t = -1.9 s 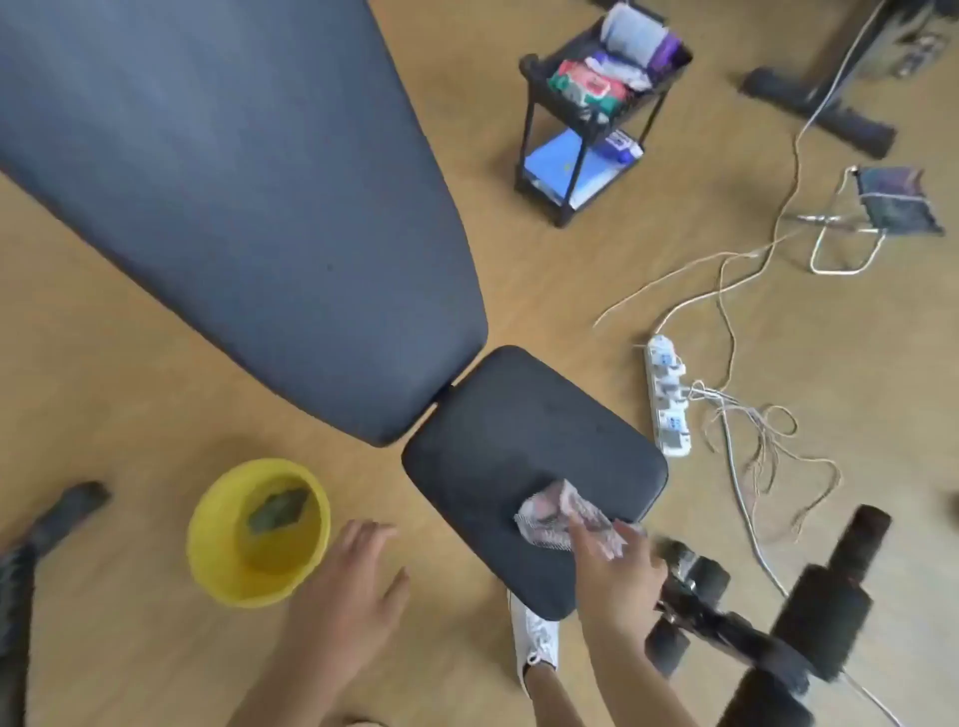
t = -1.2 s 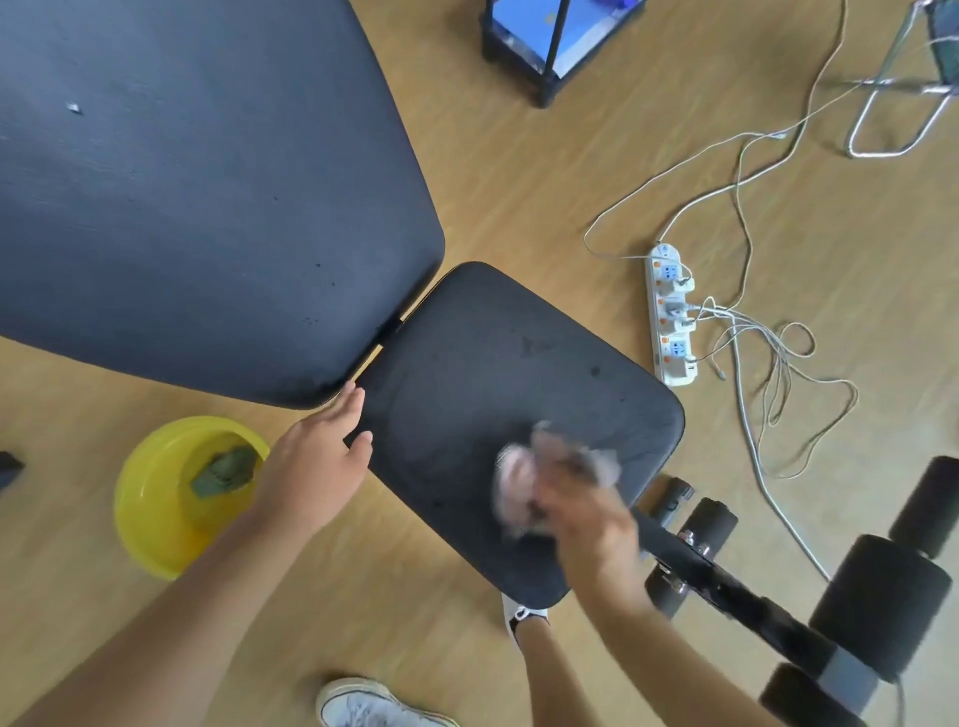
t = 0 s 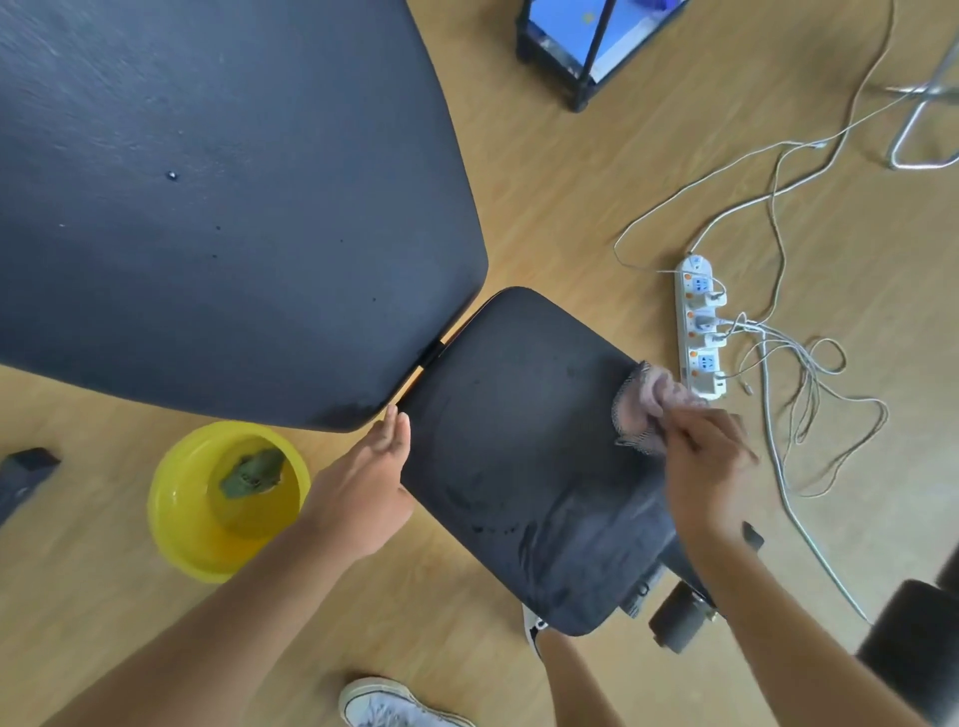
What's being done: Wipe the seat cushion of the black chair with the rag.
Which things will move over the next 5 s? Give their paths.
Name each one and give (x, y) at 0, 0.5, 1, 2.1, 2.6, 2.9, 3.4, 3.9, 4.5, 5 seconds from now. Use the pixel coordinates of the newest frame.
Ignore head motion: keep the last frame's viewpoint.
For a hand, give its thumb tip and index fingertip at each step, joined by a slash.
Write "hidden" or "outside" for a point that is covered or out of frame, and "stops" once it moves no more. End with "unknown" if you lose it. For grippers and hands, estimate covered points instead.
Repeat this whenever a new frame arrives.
pink rag: (647, 408) (615, 389) (565, 388) (408, 423) (404, 432) (594, 344) (547, 304) (613, 365) (664, 422) (630, 392)
left hand: (387, 470)/(404, 397) (382, 472)/(403, 397) (380, 472)/(405, 399) (335, 444)/(364, 435) (372, 476)/(388, 447) (428, 439)/(382, 456) (424, 452)/(375, 424) (424, 439)/(372, 434) (427, 448)/(378, 458) (423, 450)/(379, 438)
right hand: (668, 437)/(656, 415) (616, 426)/(602, 409) (562, 405)/(550, 386) (402, 445)/(389, 444) (418, 452)/(403, 463) (602, 381)/(585, 372) (577, 311)/(565, 302) (606, 353)/(626, 374) (667, 419)/(681, 414) (640, 382)/(651, 389)

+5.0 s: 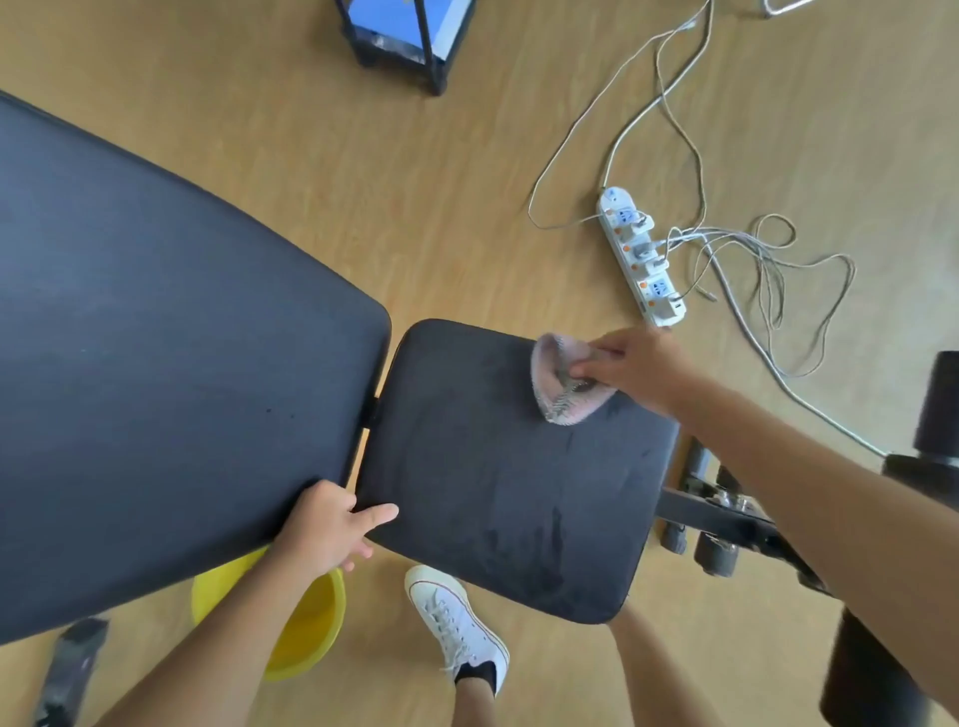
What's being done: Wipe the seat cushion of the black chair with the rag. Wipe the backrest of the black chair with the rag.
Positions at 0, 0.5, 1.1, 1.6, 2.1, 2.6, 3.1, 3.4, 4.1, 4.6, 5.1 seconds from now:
pink rag: (563, 379) (636, 478) (642, 539) (584, 590) (388, 525) (407, 530) (659, 491) (562, 489) (381, 588) outside outside
left hand: (394, 511)/(342, 524) (393, 507)/(339, 519) (393, 506)/(342, 524) (392, 506)/(344, 528) (353, 501)/(349, 535) (355, 493)/(351, 515) (353, 510)/(350, 509) (354, 512)/(350, 507) (319, 658)/(291, 609) outside outside
right hand: (568, 368)/(583, 367) (643, 464)/(667, 499) (641, 537)/(638, 577) (585, 589)/(581, 601) (369, 524)/(369, 530) (415, 526)/(400, 530) (667, 468)/(682, 449) (576, 529)/(557, 496) (414, 596)/(410, 599) outside outside

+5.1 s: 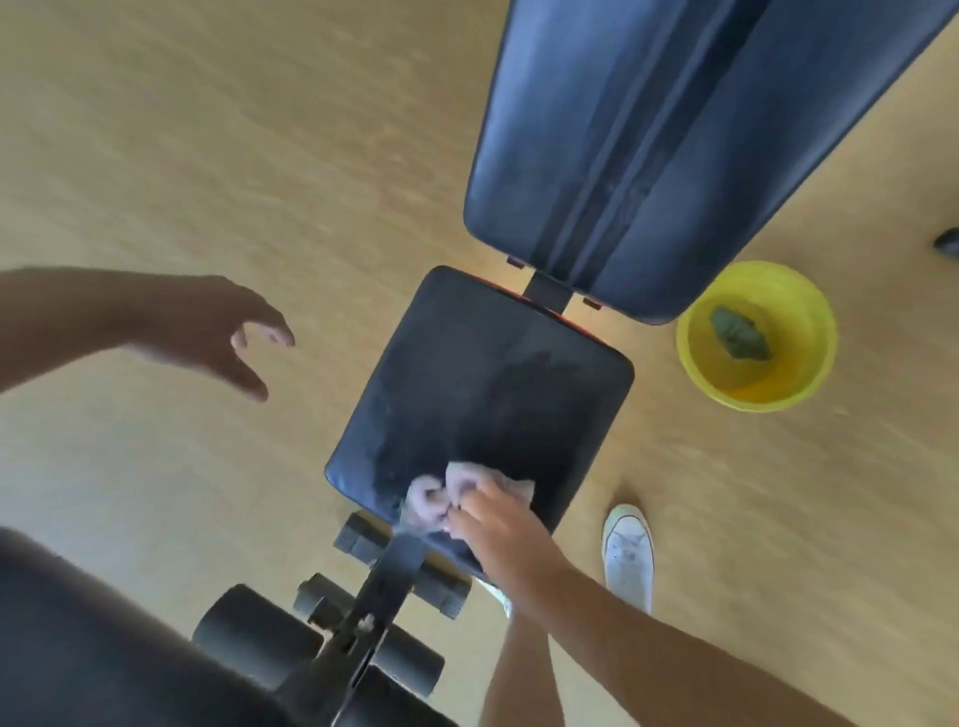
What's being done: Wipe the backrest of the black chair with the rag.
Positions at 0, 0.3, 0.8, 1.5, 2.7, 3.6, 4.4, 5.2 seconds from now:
pink rag: (454, 495) (534, 344) (512, 327) (492, 564) (400, 428) (412, 271) (486, 506) (524, 368)
left hand: (273, 408)/(300, 356) (281, 439)/(293, 403) (346, 466)/(347, 450) (355, 458)/(348, 446) (351, 464)/(346, 447) (343, 437)/(346, 437) (356, 448)/(347, 450) (353, 454)/(345, 444)
right hand: (462, 531)/(457, 534) (544, 370)/(539, 365) (540, 357)/(532, 349) (519, 524)/(519, 551) (421, 396)/(410, 401) (443, 273)/(439, 287) (516, 473)/(507, 484) (570, 368)/(549, 372)

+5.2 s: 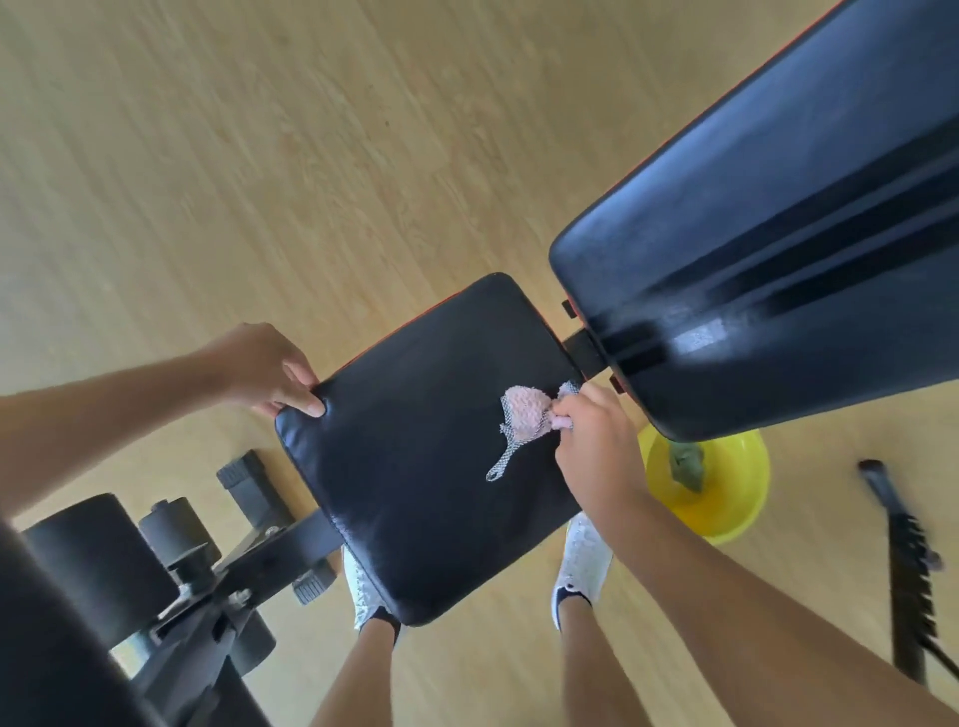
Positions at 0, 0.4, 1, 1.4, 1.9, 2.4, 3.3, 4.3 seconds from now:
pink rag: (533, 415) (532, 417) (553, 422) (554, 418) (560, 423) (561, 423) (435, 565) (505, 317)
right hand: (577, 439)/(557, 433) (579, 412)/(563, 415) (578, 404)/(561, 413) (574, 402)/(560, 407) (568, 410)/(579, 430) (561, 424)/(566, 422) (469, 543)/(465, 555) (512, 316)/(526, 336)

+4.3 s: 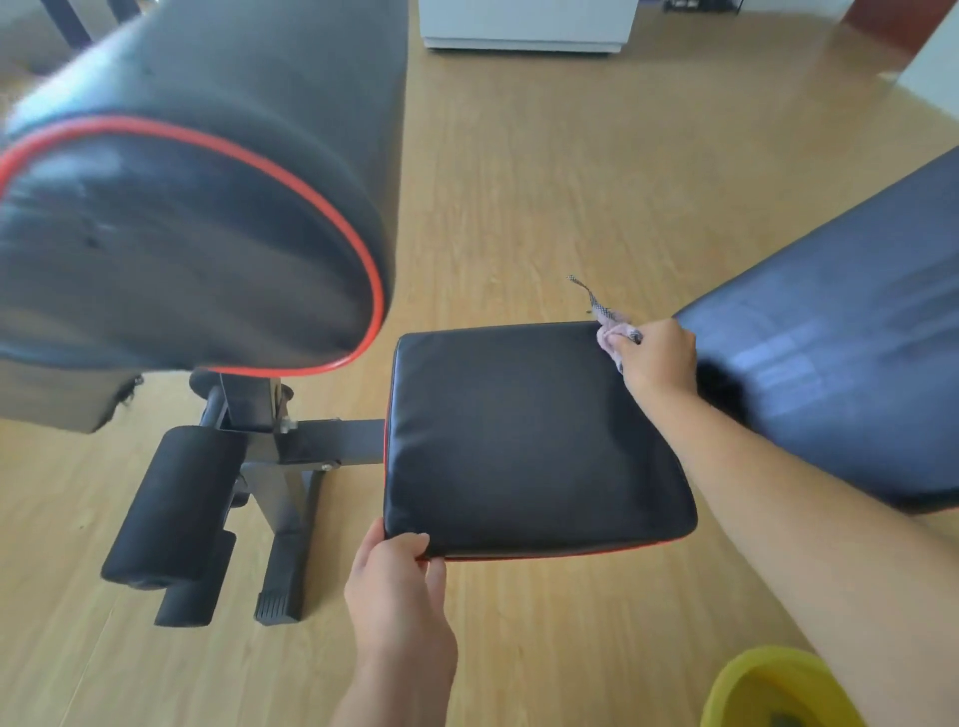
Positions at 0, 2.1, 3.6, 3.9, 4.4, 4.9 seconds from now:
pink rag: (611, 333) (379, 384) (501, 595) (497, 596) (695, 470) (683, 462)
left hand: (421, 550)/(400, 513) (384, 526)/(404, 517) (417, 512)/(410, 502) (421, 515)/(407, 501) (428, 515)/(410, 502) (425, 507)/(400, 490)
right hand: (618, 333)/(623, 360) (393, 403)/(388, 401) (539, 548)/(518, 560) (528, 548)/(519, 564) (681, 475)/(671, 500) (675, 487)/(659, 500)

